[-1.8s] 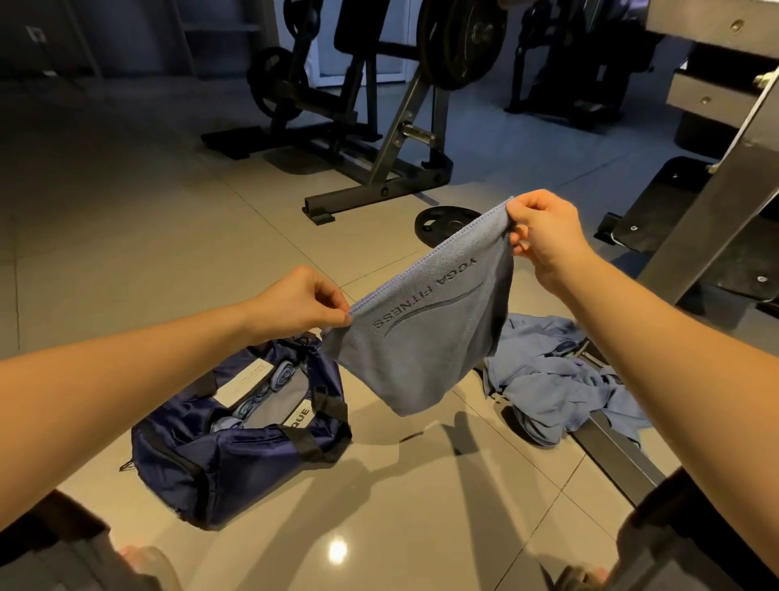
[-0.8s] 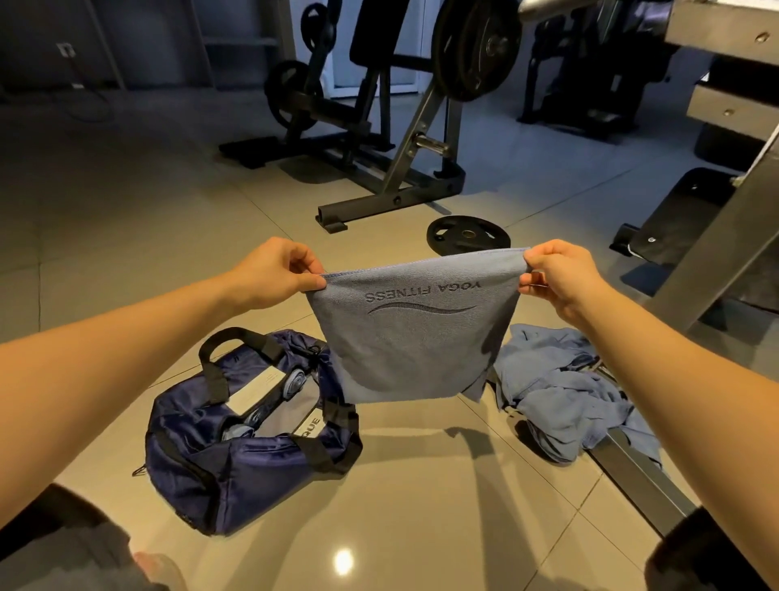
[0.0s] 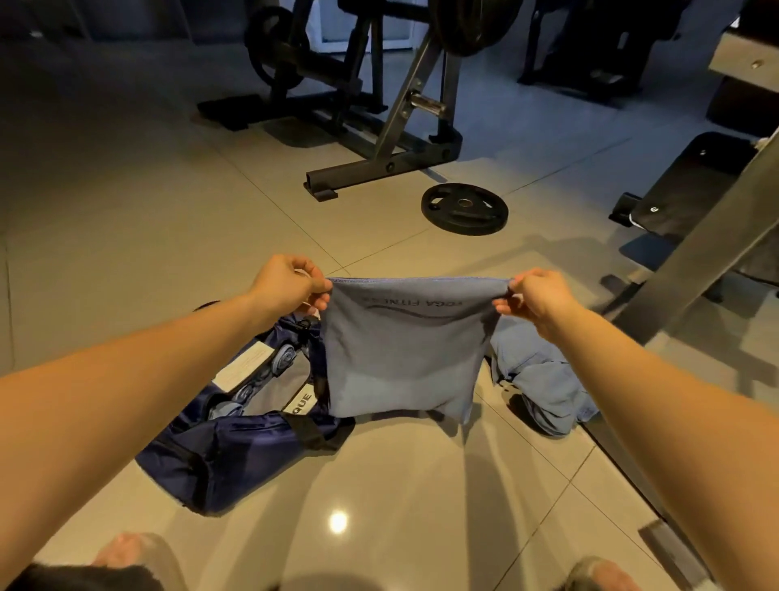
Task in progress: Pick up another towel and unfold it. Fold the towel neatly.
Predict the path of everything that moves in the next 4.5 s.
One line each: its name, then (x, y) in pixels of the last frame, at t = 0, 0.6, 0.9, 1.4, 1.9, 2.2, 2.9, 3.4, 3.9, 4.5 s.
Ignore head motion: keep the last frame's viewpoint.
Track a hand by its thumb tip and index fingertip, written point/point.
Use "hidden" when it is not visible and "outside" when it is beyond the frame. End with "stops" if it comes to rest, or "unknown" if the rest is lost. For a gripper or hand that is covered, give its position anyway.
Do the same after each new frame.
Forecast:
blue towel with YOGA FITNESS lettering: (408, 345) (421, 464) (421, 515) (421, 523) (422, 540) (424, 516) (427, 491) (425, 493) (430, 488) (431, 473)
left hand: (327, 288)/(322, 291) (332, 498)/(324, 501) outside/(316, 586) outside outside (345, 502)/(343, 500) (362, 433)/(357, 438) (367, 437)/(366, 425) (379, 448)/(374, 439) (386, 462)/(378, 461)
right hand: (516, 288)/(511, 286) (522, 507)/(521, 516) outside outside outside (534, 531)/(525, 536) (512, 467)/(507, 470) (497, 460)/(499, 455) (495, 467)/(500, 457) (407, 424)/(412, 429)

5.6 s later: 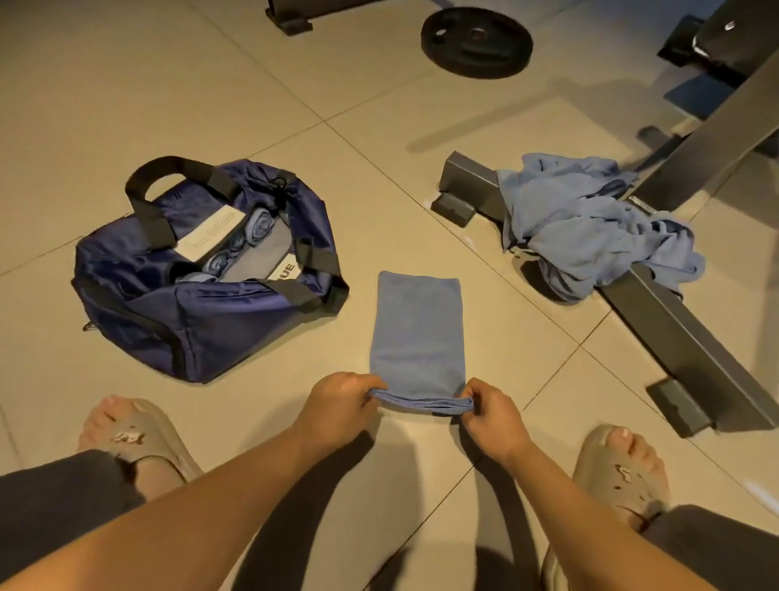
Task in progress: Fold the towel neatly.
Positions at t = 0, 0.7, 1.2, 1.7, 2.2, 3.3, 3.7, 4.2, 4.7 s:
blue towel with YOGA FITNESS lettering: (419, 344) (419, 354) (419, 351) (419, 351) (420, 345) (419, 338) (420, 330) (420, 326) (421, 319)
left hand: (374, 398)/(382, 391) (376, 408)/(377, 410) (371, 400)/(362, 404) (382, 416)/(386, 409) (385, 405)/(385, 395) (380, 392)/(384, 381) (381, 365)/(381, 360) (389, 372)/(391, 358) (384, 336)/(386, 336)
right hand: (470, 414)/(465, 411) (454, 430)/(453, 434) (458, 412)/(469, 426) (459, 412)/(455, 419) (455, 404)/(453, 404) (454, 414)/(456, 399) (456, 372)/(456, 367) (459, 354)/(460, 358) (452, 349)/(456, 347)

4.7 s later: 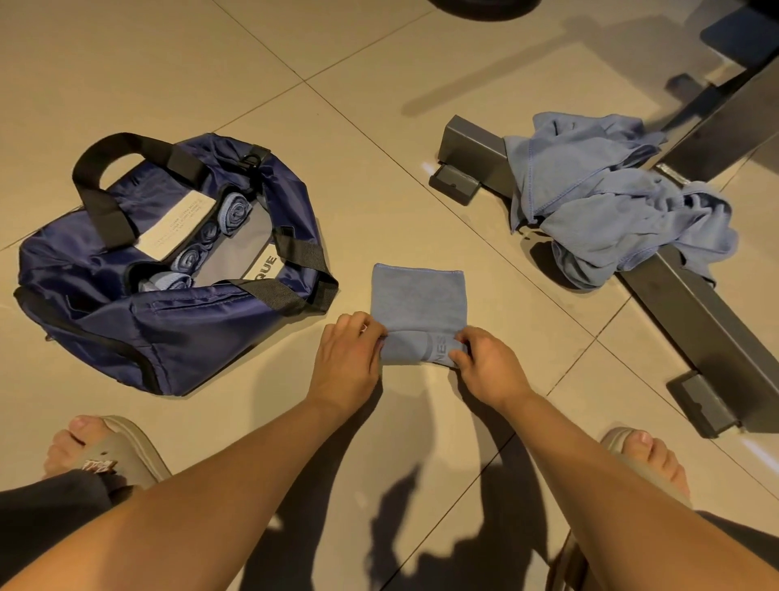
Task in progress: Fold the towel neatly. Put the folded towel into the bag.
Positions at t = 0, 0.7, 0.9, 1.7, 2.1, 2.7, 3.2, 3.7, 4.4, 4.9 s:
blue towel with YOGA FITNESS lettering: (419, 317) (413, 325) (421, 322) (420, 306) (424, 310) (417, 298) (413, 305) (412, 309) (288, 241) (205, 192)
left hand: (378, 340)/(381, 338) (378, 342)/(367, 346) (392, 347)/(395, 340) (388, 316)/(393, 310) (380, 316)/(392, 312) (392, 295)/(399, 286) (402, 302)/(369, 298) (399, 289)/(386, 291) (247, 196)/(261, 189) (166, 156)/(175, 153)
right hand: (454, 349)/(458, 345) (452, 345)/(452, 349) (453, 337)/(456, 345) (448, 316)/(451, 300) (450, 305)/(446, 305) (442, 296)/(439, 289) (447, 302)/(443, 303) (443, 316)/(439, 305) (261, 215)/(287, 241) (199, 170)/(205, 174)

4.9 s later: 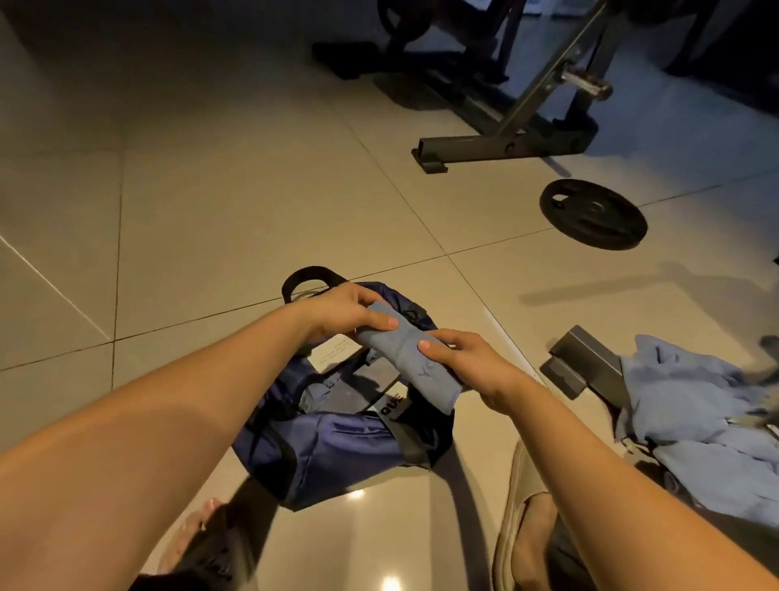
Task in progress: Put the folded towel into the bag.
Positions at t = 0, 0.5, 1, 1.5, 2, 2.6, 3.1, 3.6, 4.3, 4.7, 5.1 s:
blue towel with YOGA FITNESS lettering: (410, 355) (430, 358) (418, 351) (403, 311) (388, 307) (382, 320) (385, 317) (383, 312) (388, 312) (389, 317) (382, 326)
navy duffel bag: (347, 402) (345, 400) (351, 398) (340, 385) (341, 371) (344, 376) (342, 370) (345, 374) (342, 382) (350, 380) (351, 384)
left hand: (394, 323)/(395, 318) (380, 330)/(370, 320) (381, 291)/(369, 305) (388, 276)/(385, 277) (385, 279)/(379, 281) (383, 280)/(380, 281) (387, 277)/(389, 278) (379, 284)/(377, 287) (393, 312)/(383, 292) (391, 313)/(384, 298) (376, 321)/(370, 309)
right hand: (418, 342)/(413, 340) (446, 344)/(437, 344) (434, 338)/(432, 333) (416, 302)/(425, 301) (388, 298)/(407, 296) (398, 306)/(398, 303) (398, 314)/(401, 318) (395, 299)/(397, 303) (406, 336)/(417, 332) (459, 332)/(461, 333) (468, 334)/(468, 332)

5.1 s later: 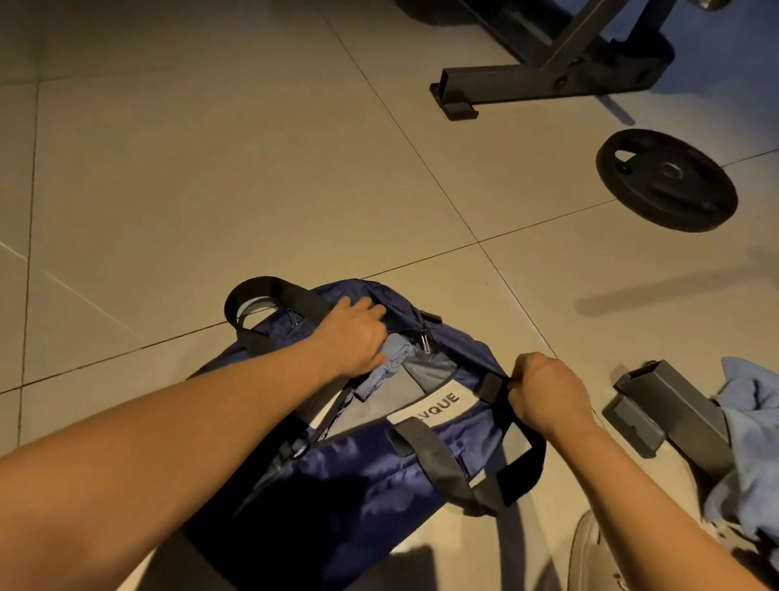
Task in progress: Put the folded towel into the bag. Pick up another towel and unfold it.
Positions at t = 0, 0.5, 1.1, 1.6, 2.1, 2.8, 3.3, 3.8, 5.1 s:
navy duffel bag: (353, 439) (344, 461) (341, 580) hidden hidden hidden hidden hidden hidden
left hand: (387, 356)/(378, 333) (387, 362)/(382, 342) (395, 578)/(395, 543) (432, 572)/(414, 523) (675, 564)/(651, 537) outside outside unknown
right hand: (518, 385)/(518, 379) (489, 374)/(495, 365) (467, 517)/(443, 474) (505, 504)/(496, 470) outside outside outside unknown

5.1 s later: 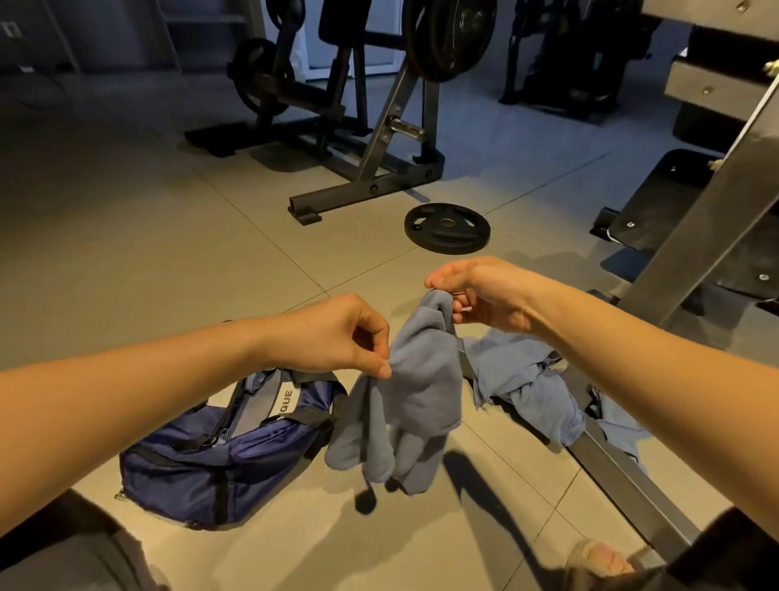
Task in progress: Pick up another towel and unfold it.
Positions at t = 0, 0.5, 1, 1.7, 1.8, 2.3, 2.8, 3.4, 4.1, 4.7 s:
blue towel: (408, 396) (396, 373) (367, 376) (388, 359) (388, 358) (385, 364) (391, 361) (363, 381) (369, 350) (380, 350)
left hand: (395, 367)/(384, 366) (401, 314)/(388, 313) (366, 327)/(355, 328) (332, 331)/(334, 335) (335, 334)/(327, 334) (328, 293)/(319, 314) (379, 310)/(386, 288) (296, 259)/(293, 261) (268, 261)/(263, 268) (285, 276)/(284, 279)
right hand: (435, 289)/(424, 289) (403, 295)/(397, 300) (425, 298)/(431, 304) (455, 293)/(467, 302) (460, 284)/(470, 295) (478, 289)/(491, 297) (389, 293)/(390, 305) (419, 356)/(421, 356) (482, 333)/(486, 339) (485, 302)/(485, 313)

